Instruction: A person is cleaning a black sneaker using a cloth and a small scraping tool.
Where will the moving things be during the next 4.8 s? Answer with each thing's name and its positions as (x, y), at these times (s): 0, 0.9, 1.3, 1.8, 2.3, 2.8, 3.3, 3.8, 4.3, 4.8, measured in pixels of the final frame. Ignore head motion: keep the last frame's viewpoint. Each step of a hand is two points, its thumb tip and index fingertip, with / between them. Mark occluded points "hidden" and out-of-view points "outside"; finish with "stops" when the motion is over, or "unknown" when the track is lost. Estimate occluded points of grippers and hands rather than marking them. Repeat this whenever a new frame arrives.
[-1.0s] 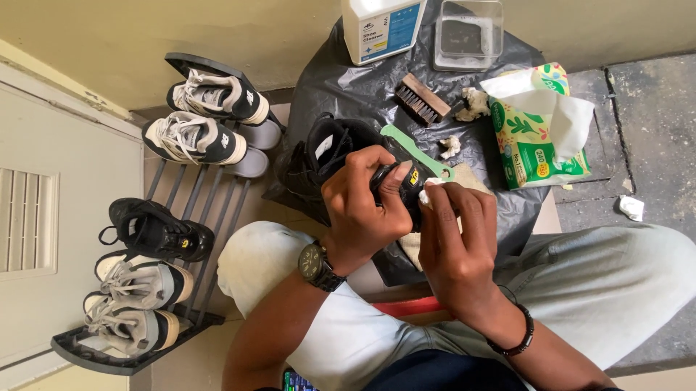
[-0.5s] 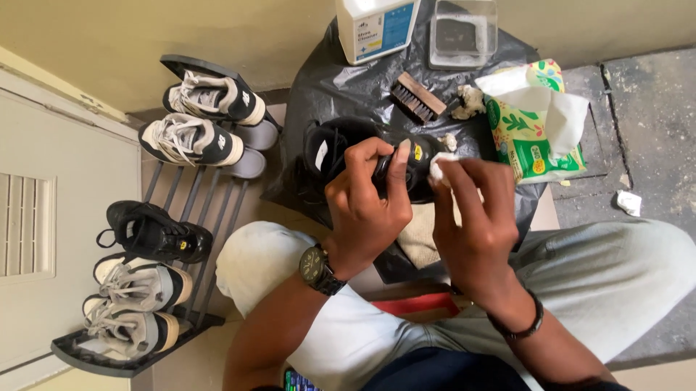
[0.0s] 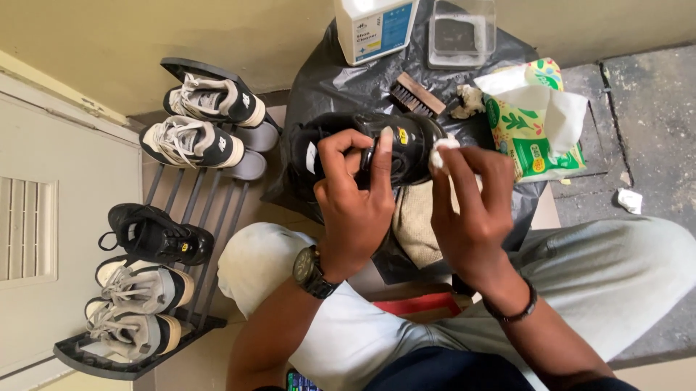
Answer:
black sneaker with yellow heel tag: (365, 152) (373, 154) (402, 148) (406, 160) (380, 157) (374, 153) (373, 154) (362, 148) (359, 143) (349, 137)
small white tissue wad: (444, 150) (453, 165) (484, 149) (455, 177) (422, 161) (414, 142) (433, 113) (422, 154) (430, 171) (379, 195)
left hand: (388, 135)/(374, 140) (380, 137)/(366, 146) (395, 150)/(360, 134) (380, 145)/(364, 127) (353, 136)/(332, 125) (349, 139)/(327, 134) (344, 142)/(322, 136) (325, 125)/(305, 125) (329, 116)/(322, 136) (307, 121)/(328, 143)
right hand: (441, 164)/(437, 156) (457, 171)/(454, 161) (476, 161)/(486, 147) (449, 181)/(446, 173) (414, 163)/(405, 156) (411, 143)/(405, 140) (429, 119)/(424, 114) (425, 159)/(421, 145) (428, 181)/(440, 147) (387, 203)/(380, 191)

